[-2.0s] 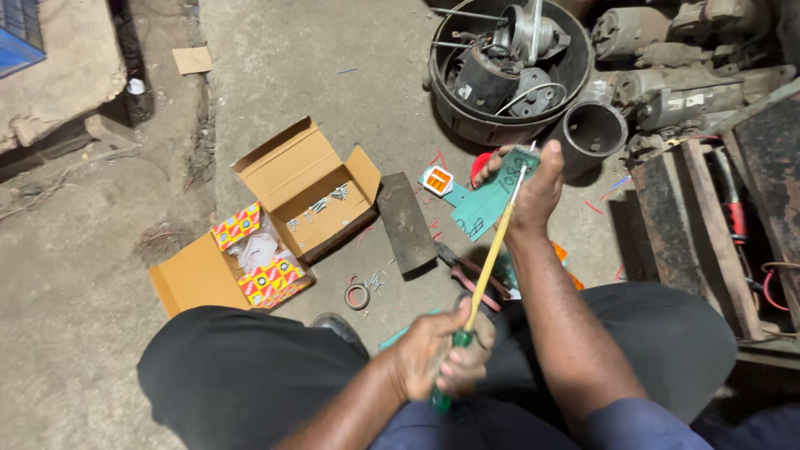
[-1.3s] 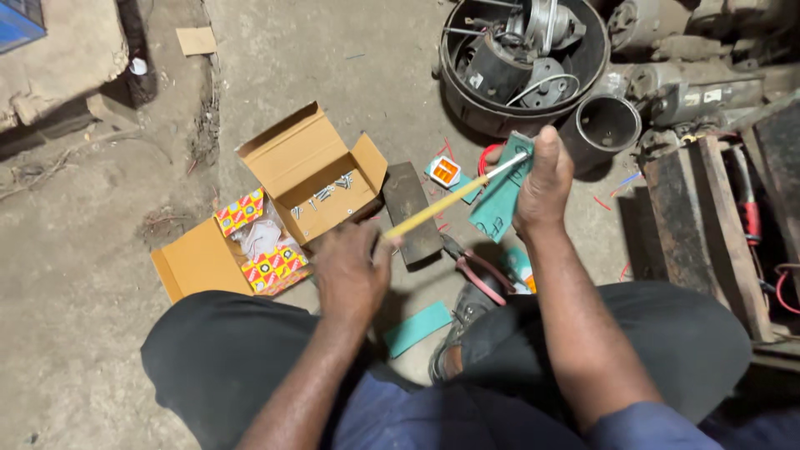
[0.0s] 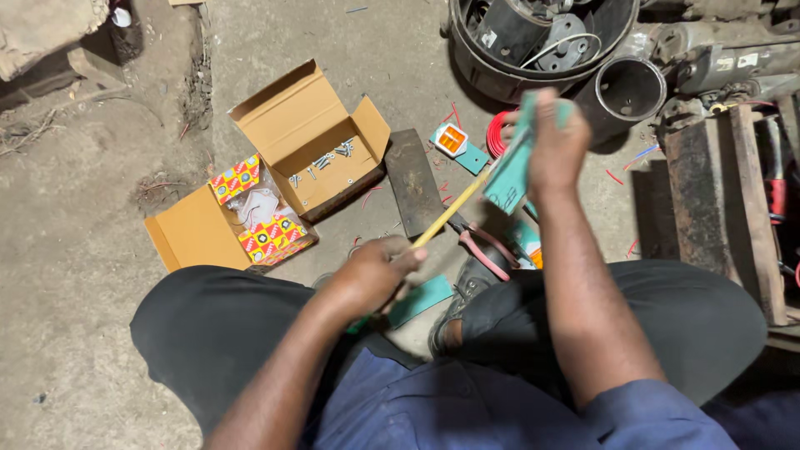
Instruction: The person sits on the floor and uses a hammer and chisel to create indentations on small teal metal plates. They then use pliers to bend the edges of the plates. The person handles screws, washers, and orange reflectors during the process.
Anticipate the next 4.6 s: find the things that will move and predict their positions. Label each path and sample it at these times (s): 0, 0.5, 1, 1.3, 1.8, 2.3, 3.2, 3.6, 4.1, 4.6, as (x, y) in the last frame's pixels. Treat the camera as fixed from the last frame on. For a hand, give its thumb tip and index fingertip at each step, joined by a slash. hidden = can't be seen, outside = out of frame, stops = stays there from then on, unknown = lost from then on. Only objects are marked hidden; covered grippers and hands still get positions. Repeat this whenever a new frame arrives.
green-handled screwdriver with yellow shaft: (425, 239) (391, 243) (402, 279) (393, 245) (393, 245) (393, 245) (393, 245) (393, 245) (393, 245) (384, 233)
teal plate with handwritten numbers: (518, 156) (493, 165) (473, 168) (454, 180) (404, 168) (388, 184) (394, 175) (410, 185) (400, 188) (404, 192)
left hand: (416, 254)/(409, 268) (376, 256)/(377, 255) (388, 273)/(386, 270) (418, 185)/(403, 172) (413, 191)/(418, 155) (406, 170)/(418, 155) (415, 209)/(391, 154) (423, 221)/(400, 167) (398, 205)/(397, 206) (396, 213)/(396, 227)
right hand: (550, 94)/(537, 106) (507, 119)/(496, 120) (514, 124)/(481, 125) (479, 139)/(459, 137) (428, 162)/(427, 149) (477, 137)/(468, 142) (453, 215)/(466, 202) (437, 174)/(426, 175) (447, 188)/(441, 184) (429, 223)/(433, 203)

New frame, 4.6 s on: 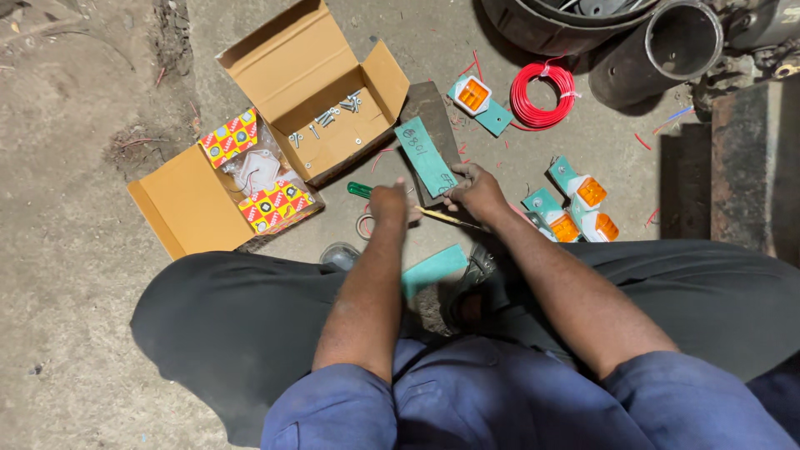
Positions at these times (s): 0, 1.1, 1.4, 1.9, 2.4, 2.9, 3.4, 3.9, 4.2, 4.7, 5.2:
green-handled screwdriver with yellow shaft: (416, 209) (467, 127) (461, 146) (465, 145) (461, 142) (464, 135) (474, 157) (464, 157) (460, 165) (456, 162) (464, 162)
pink-handled pliers: (515, 217) (515, 217) (515, 217) (515, 217) (515, 217) (485, 194) (506, 192) (680, 57) (526, 109) (527, 105) (659, 22)
left hand: (409, 177)/(409, 192) (396, 120)/(374, 115) (404, 135)/(391, 135) (421, 143)/(414, 140) (425, 152)/(417, 141) (426, 148)/(425, 137) (428, 162)/(442, 128) (437, 159)/(448, 126) (443, 155)/(454, 138) (444, 157)/(459, 132) (439, 162)/(458, 135)
right hand: (447, 190)/(450, 167) (443, 184)/(443, 166) (442, 184)/(442, 166) (443, 186)/(443, 167) (443, 188)/(443, 168) (467, 178)/(477, 168) (490, 182)/(504, 179) (612, 114)/outside (572, 164)/(518, 103) (579, 147)/(529, 87) (590, 116)/(580, 39)

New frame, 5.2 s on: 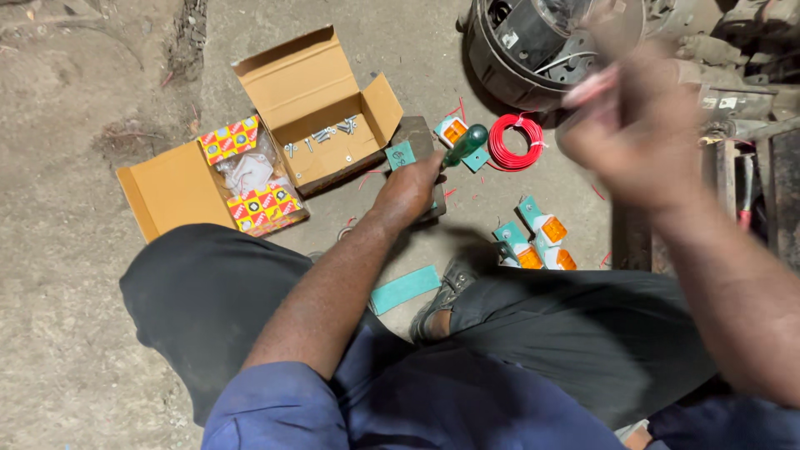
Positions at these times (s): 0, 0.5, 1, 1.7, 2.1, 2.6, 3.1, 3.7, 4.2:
green-handled screwdriver with yellow shaft: (449, 160) (449, 161) (446, 162) (446, 162) (441, 163) (427, 160) (433, 159) (319, 178) (381, 169)
pink-handled pliers: (600, 72) (720, 100) (507, 137) (592, 125) (566, 151) (524, 136) (455, 234) hidden hidden
left hand: (423, 183)/(442, 161) (427, 182)/(445, 159) (427, 178)/(442, 160) (427, 180)/(443, 158) (425, 179)/(445, 155) (419, 176)/(425, 167) (427, 178)/(429, 164) (342, 171)/(341, 168) (389, 166)/(394, 164)
right hand: (551, 143)/(545, 81) (588, 136)/(627, 68) (548, 171)/(538, 117) (556, 172)/(552, 103) (559, 180)/(561, 94) (513, 191)/(519, 136) (434, 198)/(431, 180) (413, 204)/(409, 177) (419, 206)/(418, 181)

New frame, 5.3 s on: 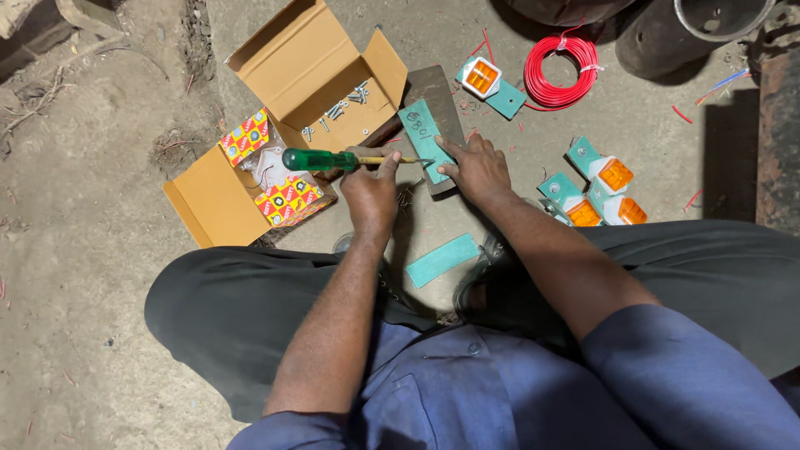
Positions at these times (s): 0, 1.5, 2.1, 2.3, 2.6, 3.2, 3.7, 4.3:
green-handled screwdriver with yellow shaft: (362, 160) (381, 135) (404, 139) (433, 124) (453, 126) (455, 117) (450, 122) (439, 124)
pink-handled pliers: hidden (515, 171) (523, 114) (577, 28) (513, 107) (525, 68) (683, 19) (514, 92)
left hand: (397, 154)/(383, 156) (409, 140)/(396, 142) (426, 143)/(413, 141) (440, 142)/(432, 119) (449, 146)/(454, 117) (454, 138)/(453, 113) (447, 143)/(448, 114) (437, 144)/(445, 111)
right hand: (440, 173)/(438, 139) (505, 176)/(525, 169) (506, 126)/(516, 104) (567, 71)/(586, 23) (562, 156)/(511, 102) (580, 102)/(556, 59) (586, 66)/outside (530, 154)/(497, 55)

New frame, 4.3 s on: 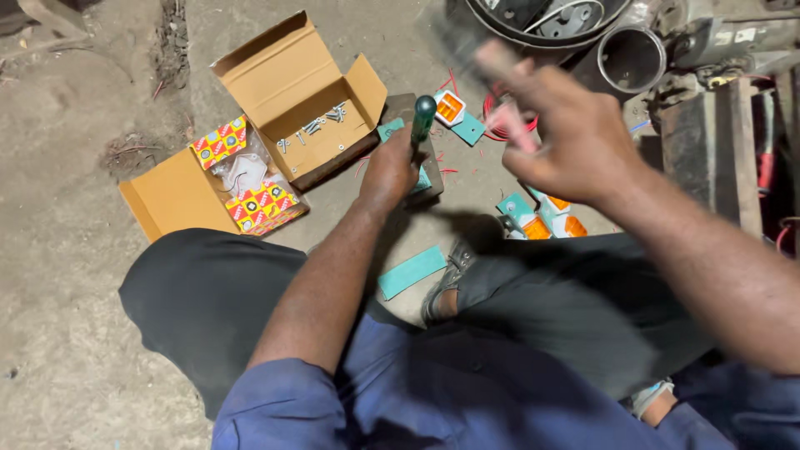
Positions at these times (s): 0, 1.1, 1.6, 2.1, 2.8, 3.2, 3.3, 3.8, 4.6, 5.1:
green-handled screwdriver with yellow shaft: (418, 138) (357, 106) (416, 189) (335, 155) (329, 160) (339, 155) (353, 154) (411, 155) (446, 141) (436, 138)
pink-handled pliers: (498, 94) (452, 232) (452, 232) (452, 232) (452, 232) (452, 232) (452, 232) (450, 205) (678, 26) (532, 112)
left hand: (414, 156)/(423, 126) (380, 128)/(370, 132) (408, 194)/(410, 177) (364, 153)/(352, 152) (354, 160)/(343, 156) (368, 157)/(359, 155) (378, 156)/(369, 154) (410, 167)/(414, 141) (432, 151)/(446, 133) (422, 156)/(441, 126)
right hand: (508, 147)/(491, 58) (417, 190)/(410, 158) (417, 188)/(411, 156) (415, 187)/(411, 154) (413, 187)/(411, 154) (414, 188)/(412, 155) (417, 188)/(417, 154) (442, 226)/(471, 187) (567, 107)/(583, 77) (561, 146)/(548, 94)

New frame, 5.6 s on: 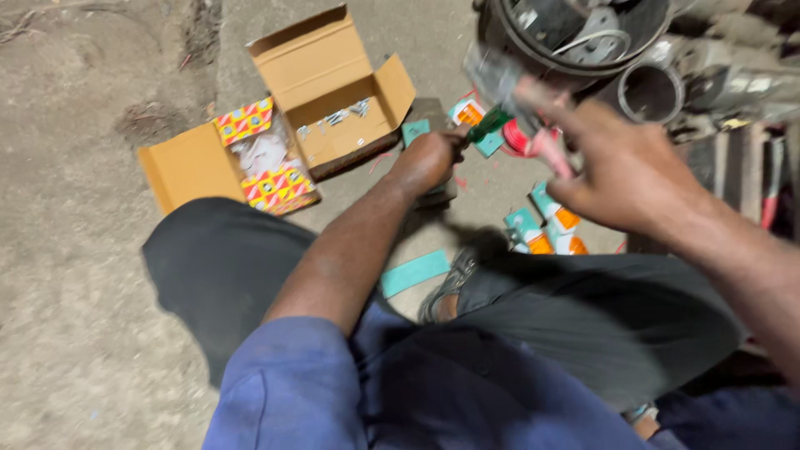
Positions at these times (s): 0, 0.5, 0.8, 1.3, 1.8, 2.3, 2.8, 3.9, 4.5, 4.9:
green-handled screwdriver with yellow shaft: (469, 138) (469, 142) (464, 139) (443, 137) (426, 143) (362, 118) (376, 128) (400, 150) (431, 152) (445, 131)
pink-handled pliers: (528, 115) (696, 88) (625, 116) (519, 149) (473, 210) (470, 234) (470, 234) (470, 234) (471, 210) (530, 126)
left hand: (455, 148)/(468, 135) (456, 148)/(464, 137) (453, 146)/(459, 143) (436, 145)/(444, 142) (433, 155)/(427, 144) (380, 133)/(381, 130) (405, 137)/(394, 142) (422, 160)/(412, 156) (437, 164)/(434, 147) (437, 147)/(444, 133)
right hand: (571, 152)/(571, 101) (606, 132)/(648, 86) (578, 154)/(608, 64) (541, 187)/(535, 108) (466, 211)/(476, 179) (434, 190)/(433, 159) (432, 190)/(432, 157) (432, 188)/(435, 157) (459, 212)/(491, 189) (502, 139)/(514, 126)

